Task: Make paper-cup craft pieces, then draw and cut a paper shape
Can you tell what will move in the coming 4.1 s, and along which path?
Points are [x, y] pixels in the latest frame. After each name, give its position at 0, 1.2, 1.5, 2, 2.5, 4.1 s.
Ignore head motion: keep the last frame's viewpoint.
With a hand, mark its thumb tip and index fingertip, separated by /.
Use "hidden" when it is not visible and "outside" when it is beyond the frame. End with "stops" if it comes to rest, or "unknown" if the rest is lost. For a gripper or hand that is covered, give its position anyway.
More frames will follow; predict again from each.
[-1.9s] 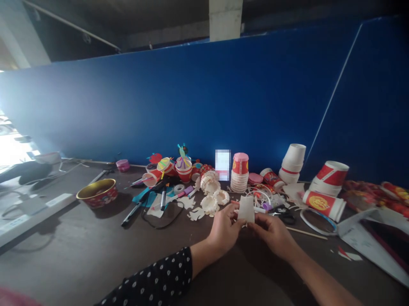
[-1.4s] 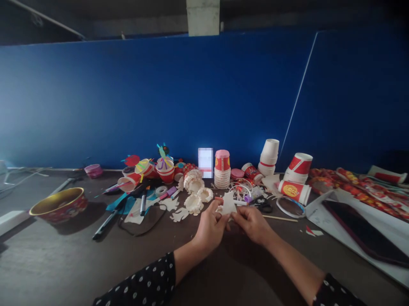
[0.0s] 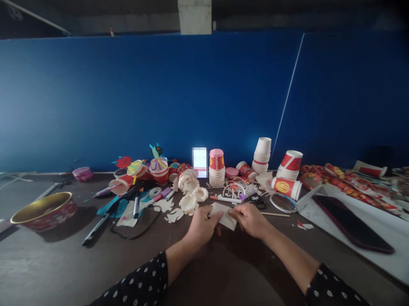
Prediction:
white paper piece: [224, 216] [215, 204] [213, 202] [203, 196] [201, 193] [205, 195]
black scissors: [257, 201] hidden hidden [252, 205] [243, 207] [229, 218]
left hand: [225, 211]/[223, 221] [220, 205]/[218, 208] [219, 205]/[217, 207] [208, 198]/[206, 197] [206, 197]/[206, 194] [210, 198]/[212, 198]
right hand: [225, 210]/[237, 225] [261, 203]/[252, 200] [261, 204]/[255, 204] [257, 208]/[254, 204] [236, 207]/[243, 211] [221, 220]/[229, 228]

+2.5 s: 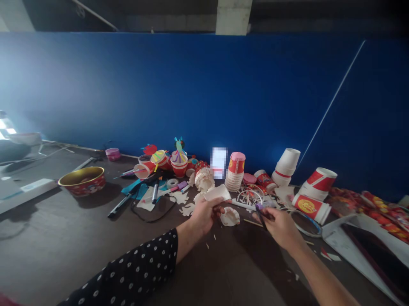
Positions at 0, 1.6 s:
black scissors: [261, 218] [246, 225]
right hand: [253, 216]/[259, 221] [238, 225]/[244, 236]

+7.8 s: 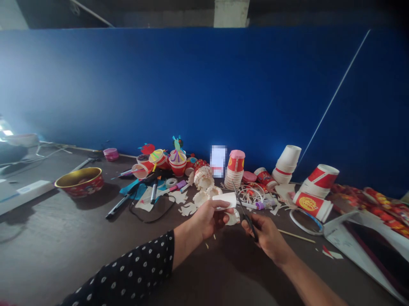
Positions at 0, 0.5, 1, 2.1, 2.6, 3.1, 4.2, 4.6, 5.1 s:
right hand: [239, 220]/[246, 231] [240, 223]/[245, 232] [241, 223]/[246, 233] [238, 222]/[245, 232] [241, 221]/[249, 232] [240, 224]/[247, 234] [239, 224]/[246, 233] [240, 222]/[248, 233] [246, 217]/[254, 226]

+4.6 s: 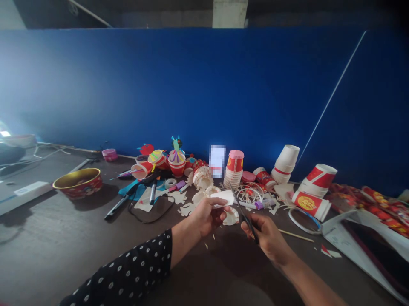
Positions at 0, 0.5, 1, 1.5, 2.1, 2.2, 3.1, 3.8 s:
white paper piece: [223, 198] [224, 199] [229, 210] [232, 224] [236, 244] [238, 245] [239, 229] [239, 240]
black scissors: [248, 223] [253, 217] [263, 212] [262, 218] stops
left hand: [227, 201]/[225, 204] [227, 202]/[226, 202] [233, 210]/[231, 206] unknown
right hand: [239, 222]/[248, 232] [245, 216]/[253, 226] [262, 216]/[266, 220] [265, 221]/[265, 222] [237, 245]/[241, 246] [241, 254]/[245, 255] [242, 243]/[237, 234] [238, 227]/[244, 236]

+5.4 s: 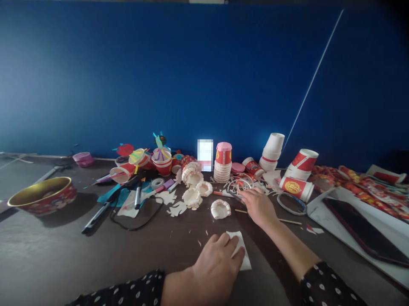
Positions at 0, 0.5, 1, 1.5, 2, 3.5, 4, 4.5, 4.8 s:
white marker with orange end: [230, 195] [230, 195] [239, 185] [248, 221] [249, 217] [256, 223] [255, 222] stops
orange marker cap: [217, 193] [217, 191] [225, 181] [238, 241] [236, 236] [248, 270] hidden hidden hidden
left hand: [239, 270]/[243, 252] [242, 260]/[244, 249] [241, 258]/[238, 255] [242, 259]/[235, 250] [238, 237]/[237, 247] [248, 272]/[242, 256] [248, 274]/[244, 265] [252, 277]/[247, 262] [251, 274]/[247, 262]
right hand: [246, 196]/[238, 193] [243, 198]/[242, 202] [250, 187]/[250, 188] [253, 199]/[254, 208] [234, 216]/[240, 231] [244, 224]/[244, 229] [244, 225]/[247, 233] stops

